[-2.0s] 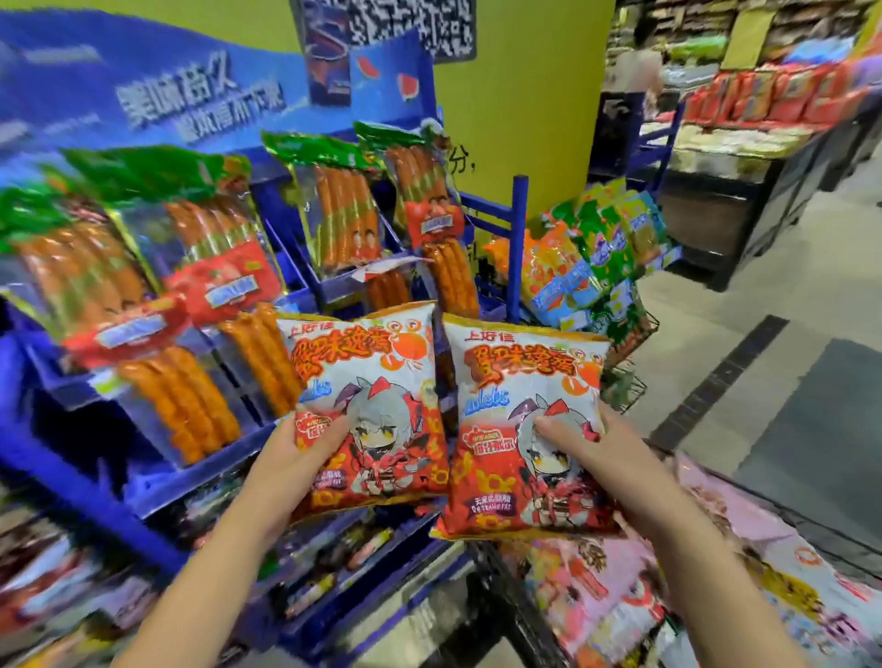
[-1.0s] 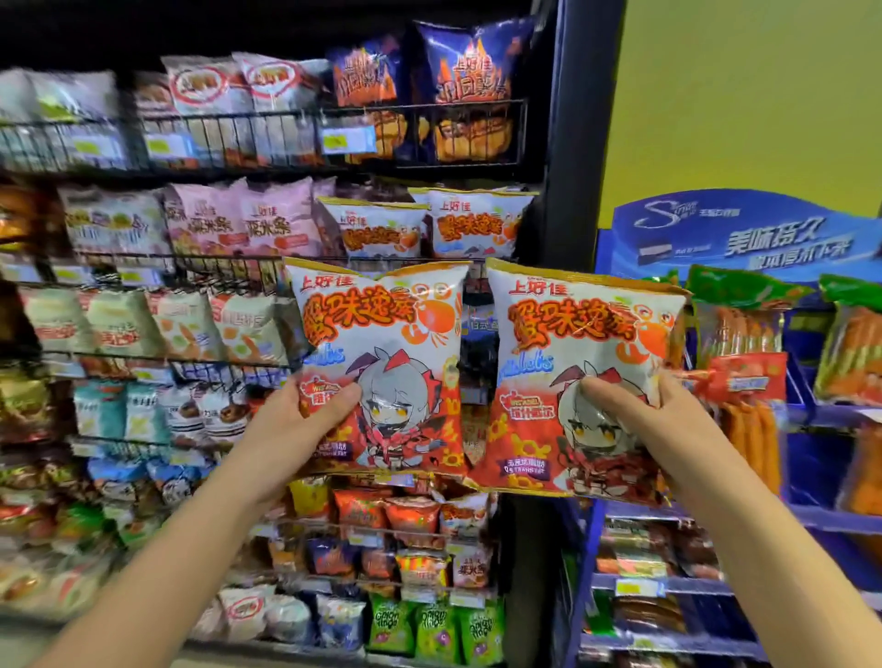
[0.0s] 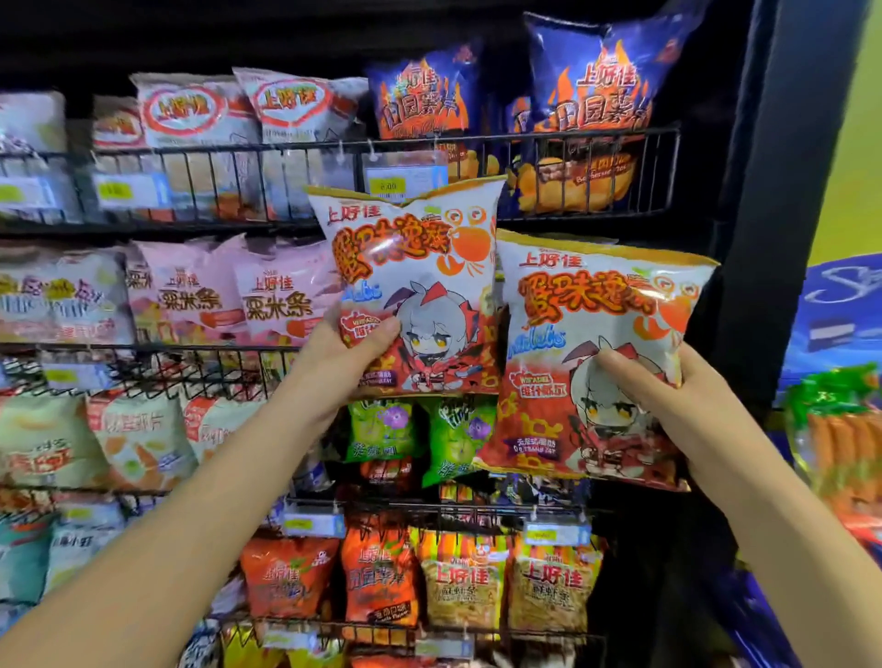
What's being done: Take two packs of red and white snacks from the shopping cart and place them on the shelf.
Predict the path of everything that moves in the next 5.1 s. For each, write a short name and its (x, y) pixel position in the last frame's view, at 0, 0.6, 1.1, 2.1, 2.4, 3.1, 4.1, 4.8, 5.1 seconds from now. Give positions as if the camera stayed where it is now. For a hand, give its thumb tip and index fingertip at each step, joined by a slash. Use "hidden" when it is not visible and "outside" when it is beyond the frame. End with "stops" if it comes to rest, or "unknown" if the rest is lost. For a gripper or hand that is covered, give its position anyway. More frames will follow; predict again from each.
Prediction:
red and white crab snack bag: (416, 289) (433, 283) (426, 312) (418, 312) stops
red and white crab snack bag: (595, 361) (577, 348) (590, 350) (602, 343) (593, 309) (576, 272) (566, 286) (572, 293) (566, 300)
left hand: (398, 324)/(384, 315) (418, 310)/(403, 277) (412, 328)/(388, 310) (528, 325)/(497, 305) (587, 321)/(535, 291) (562, 301)/(550, 270) (560, 299)/(506, 263) (564, 314)/(520, 281) (563, 323)/(536, 318)
right hand: (604, 353)/(608, 329) (585, 341)/(596, 322) (602, 343)/(611, 322) (613, 334)/(619, 320) (604, 298)/(609, 288) (580, 288)/(604, 244) (578, 338)/(576, 306) (578, 298)/(597, 288) (573, 303)/(590, 293)

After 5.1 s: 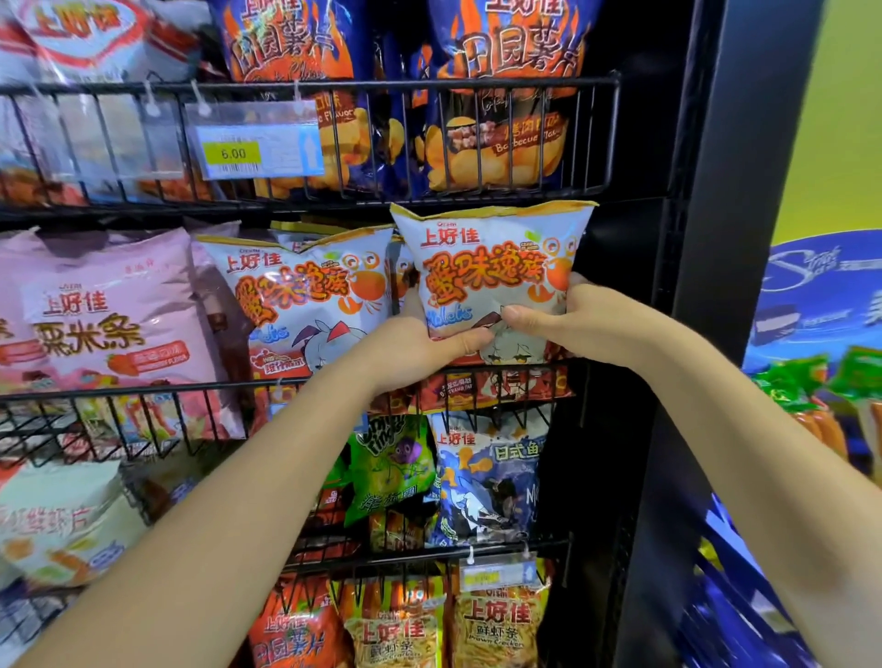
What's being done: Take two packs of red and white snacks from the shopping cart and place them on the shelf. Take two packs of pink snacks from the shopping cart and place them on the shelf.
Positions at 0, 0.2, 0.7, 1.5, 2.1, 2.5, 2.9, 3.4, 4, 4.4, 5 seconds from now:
left hand: (490, 332)/(459, 325) (481, 339)/(450, 358) (503, 300)/(456, 321) (494, 320)/(436, 337) (498, 327)/(439, 360) (497, 341)/(421, 309) (539, 443)/(515, 360) outside/(808, 577) unknown
right hand: (500, 307)/(522, 291) (498, 307)/(522, 290) (502, 301)/(529, 276) (505, 316)/(507, 308) (503, 334)/(505, 317) (522, 348)/(554, 321) (613, 434)/(614, 347) outside unknown

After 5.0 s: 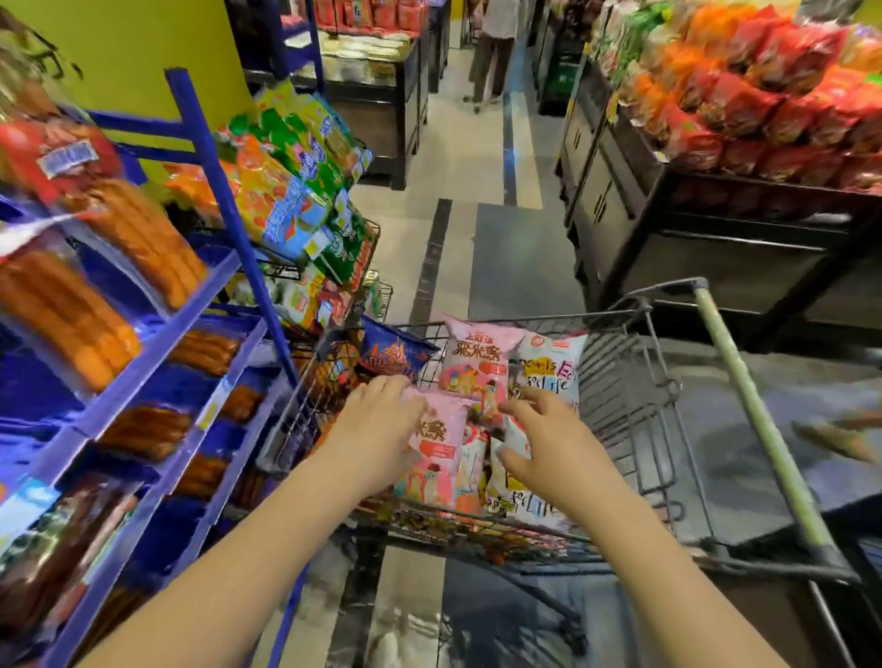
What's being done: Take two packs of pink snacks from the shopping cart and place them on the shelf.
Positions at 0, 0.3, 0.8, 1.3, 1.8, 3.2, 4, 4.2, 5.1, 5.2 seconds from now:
pink strawberry corn stick bag: (434, 448) (434, 448) (426, 438) (424, 443) (403, 389) (366, 314) (191, 466) outside hidden hidden
pink strawberry corn stick bag: (478, 366) (478, 366) (478, 366) (478, 366) (478, 368) (473, 333) (310, 387) (216, 456) hidden hidden
left hand: (419, 451)/(419, 406) (406, 425)/(406, 386) (421, 439)/(384, 409) (420, 449)/(403, 435) (405, 389)/(395, 387) (370, 310)/(368, 303) (202, 466)/(135, 462) outside unknown
right hand: (495, 445)/(502, 395) (477, 405)/(485, 373) (477, 390)/(479, 371) (477, 385)/(482, 370) (486, 371)/(505, 362) (459, 329)/(468, 321) (325, 383)/(319, 362) (237, 463)/(225, 433) unknown

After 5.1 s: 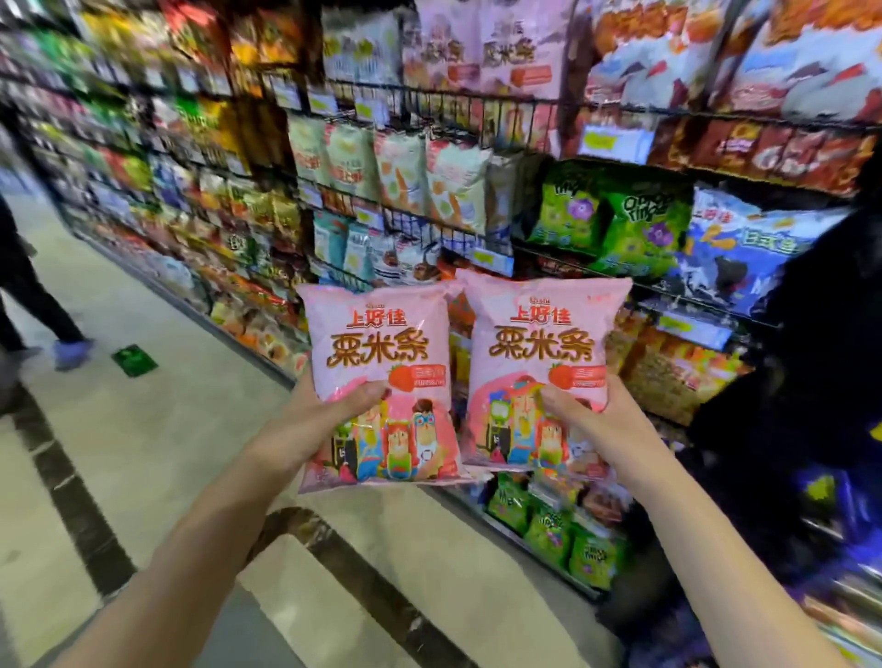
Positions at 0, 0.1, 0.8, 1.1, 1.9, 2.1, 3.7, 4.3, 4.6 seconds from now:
pink strawberry corn stick bag: (382, 386) (354, 351) (319, 158) (312, 112) (337, 27) (336, 16) (332, 9) (335, 3) (351, 4)
pink strawberry corn stick bag: (537, 372) (497, 335) (431, 152) (415, 116) (424, 24) (422, 13) (445, 61) (441, 52) (441, 52)
left hand: (381, 391)/(381, 356) (351, 355)/(351, 325) (318, 156)/(311, 143) (302, 104)/(313, 98) (319, 27)/(344, 20) (323, 17)/(348, 9) (320, 22)/outside (344, 33)/outside (353, 51)/(346, 0)
right hand: (542, 390)/(553, 362) (501, 349)/(513, 325) (421, 154)/(438, 146) (398, 116)/(425, 111) (398, 31)/(429, 24) (402, 24)/(419, 18) (429, 82)/(448, 85) (332, 28)/(364, 6) (351, 44)/(374, 5)

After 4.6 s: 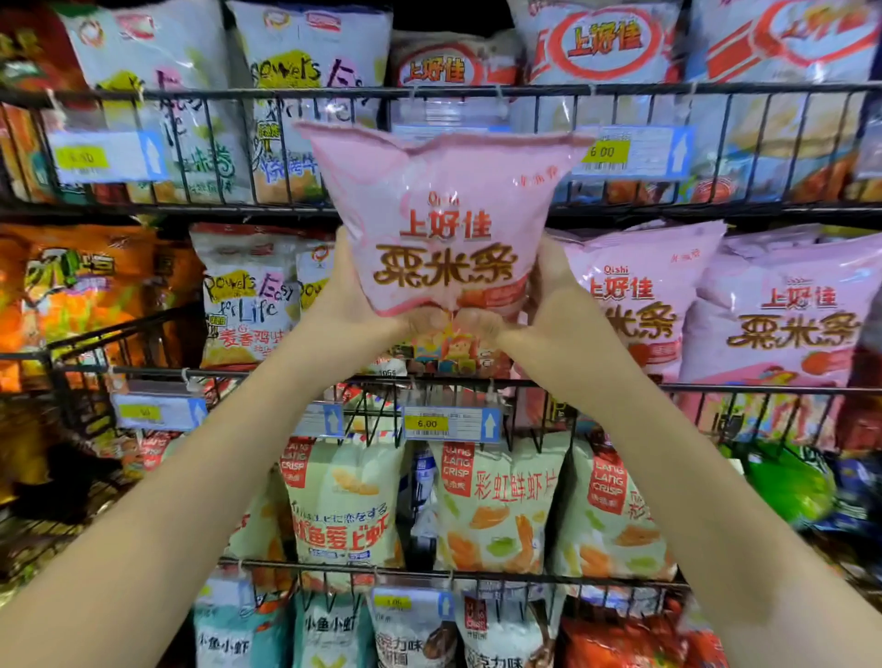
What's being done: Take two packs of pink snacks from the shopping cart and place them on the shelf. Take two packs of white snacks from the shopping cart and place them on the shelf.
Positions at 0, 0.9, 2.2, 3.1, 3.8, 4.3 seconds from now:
pink strawberry corn stick bag: (444, 248) (444, 299) (450, 307) (450, 307) hidden hidden
left hand: (435, 326)/(395, 236) (435, 292)/(404, 300) (496, 326)/(476, 288) (640, 435)/(641, 355) unknown
right hand: (458, 321)/(498, 251) (480, 327)/(512, 270) (557, 345)/(556, 327) (704, 450)/(692, 384) unknown

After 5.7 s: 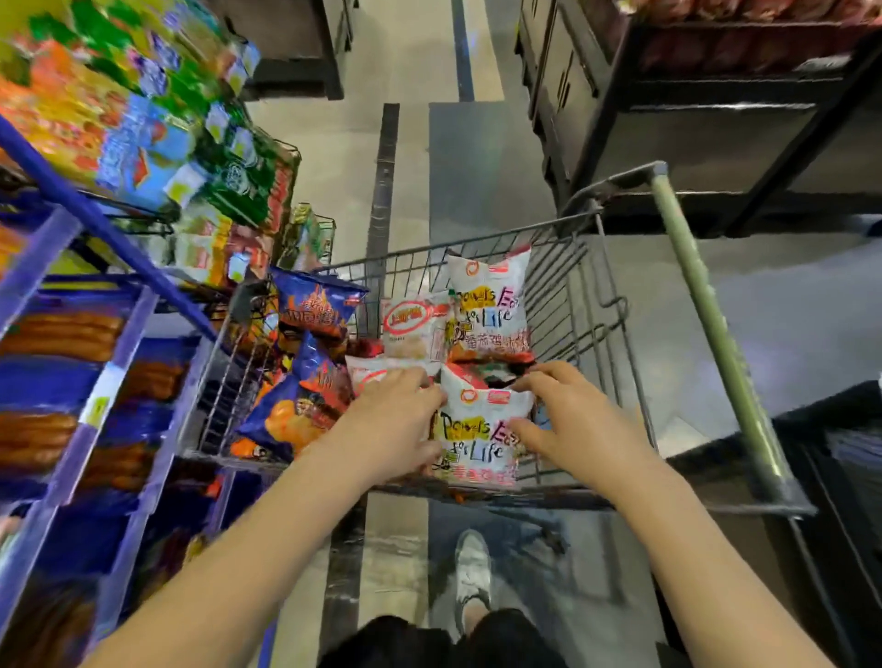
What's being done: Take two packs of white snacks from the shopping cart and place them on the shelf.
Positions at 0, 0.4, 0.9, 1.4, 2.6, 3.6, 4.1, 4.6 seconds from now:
white wheat chicken snack bag: (478, 430) (481, 421) (471, 408) (408, 350) (308, 337) outside hidden hidden
white tomato chicken snack bag: (488, 306) (488, 306) (488, 306) (488, 301) (425, 301) outside hidden hidden
left hand: (443, 441)/(441, 393) (481, 435)/(443, 395) (474, 413)/(443, 386) (397, 321)/(372, 336) (289, 313)/(297, 322) outside unknown
right hand: (508, 416)/(514, 377) (510, 384)/(512, 360) (518, 348)/(521, 326) (491, 321)/(527, 312) (413, 277)/(424, 283) outside unknown

